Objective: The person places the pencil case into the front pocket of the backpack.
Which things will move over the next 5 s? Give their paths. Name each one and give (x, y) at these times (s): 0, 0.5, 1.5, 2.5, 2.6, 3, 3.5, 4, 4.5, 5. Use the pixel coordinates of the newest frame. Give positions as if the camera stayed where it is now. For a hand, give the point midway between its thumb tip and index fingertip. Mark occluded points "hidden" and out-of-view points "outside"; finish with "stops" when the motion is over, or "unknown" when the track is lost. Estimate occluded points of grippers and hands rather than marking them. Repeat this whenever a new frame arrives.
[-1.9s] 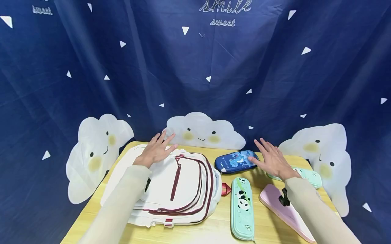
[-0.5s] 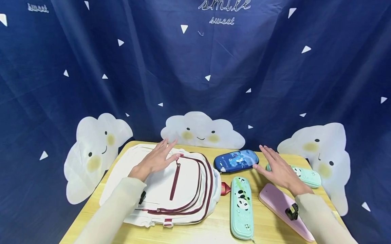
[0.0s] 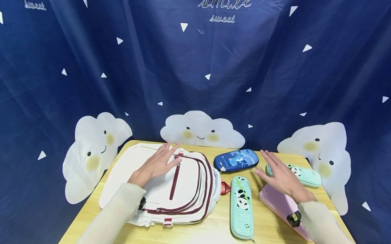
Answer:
left hand: (178, 152) (179, 159) (186, 177) (191, 188) (191, 189) (193, 194) (194, 197) stops
right hand: (259, 161) (260, 167) (258, 180) (250, 195) (249, 196) (245, 201) (238, 206) (237, 209) (234, 211) (233, 212)

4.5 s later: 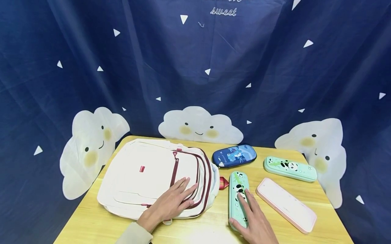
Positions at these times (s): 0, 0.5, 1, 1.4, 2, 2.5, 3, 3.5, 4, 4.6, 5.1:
left hand: (193, 194) (193, 194) (193, 193) (192, 191) (190, 186) (187, 186) (185, 186) (184, 185) (179, 178) (172, 173) (164, 170)

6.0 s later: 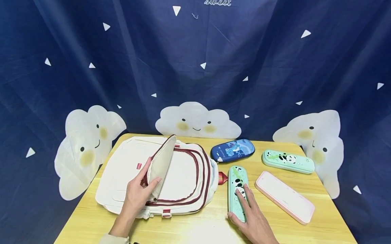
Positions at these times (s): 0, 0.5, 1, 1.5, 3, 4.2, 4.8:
mint green panda pencil case: (238, 195) (238, 195) (238, 195) (239, 195) (241, 190) (226, 177) (216, 177)
left hand: (153, 169) (149, 169) (149, 172) (150, 172) (148, 165) (146, 161) (147, 161)
right hand: (231, 201) (231, 201) (232, 201) (232, 203) (241, 203) (231, 191) (223, 192)

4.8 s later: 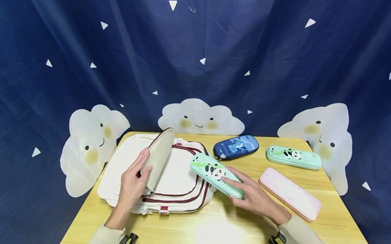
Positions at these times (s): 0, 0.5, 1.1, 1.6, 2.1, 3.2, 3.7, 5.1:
mint green panda pencil case: (218, 175) (208, 176) (202, 176) (195, 176) (188, 178) (177, 183) (179, 181) (169, 183)
right hand: (225, 189) (217, 188) (210, 186) (203, 185) (197, 186) (187, 189) (191, 189) (184, 187)

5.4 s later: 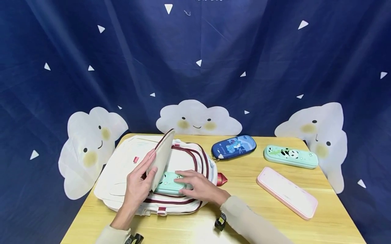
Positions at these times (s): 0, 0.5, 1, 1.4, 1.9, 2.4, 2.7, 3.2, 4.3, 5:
right hand: (175, 187) (168, 188) (166, 188) (164, 187) (163, 187) (171, 187) (178, 190) (193, 185) (220, 182) (238, 183)

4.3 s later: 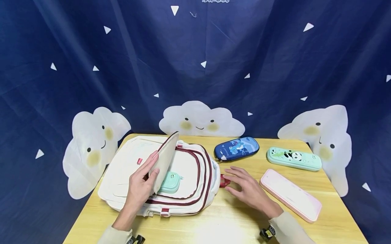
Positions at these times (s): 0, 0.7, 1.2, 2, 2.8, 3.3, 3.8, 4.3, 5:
right hand: (224, 184) (241, 184) (250, 185) (262, 187) (276, 192) (285, 195) (291, 197) (297, 201) (302, 203)

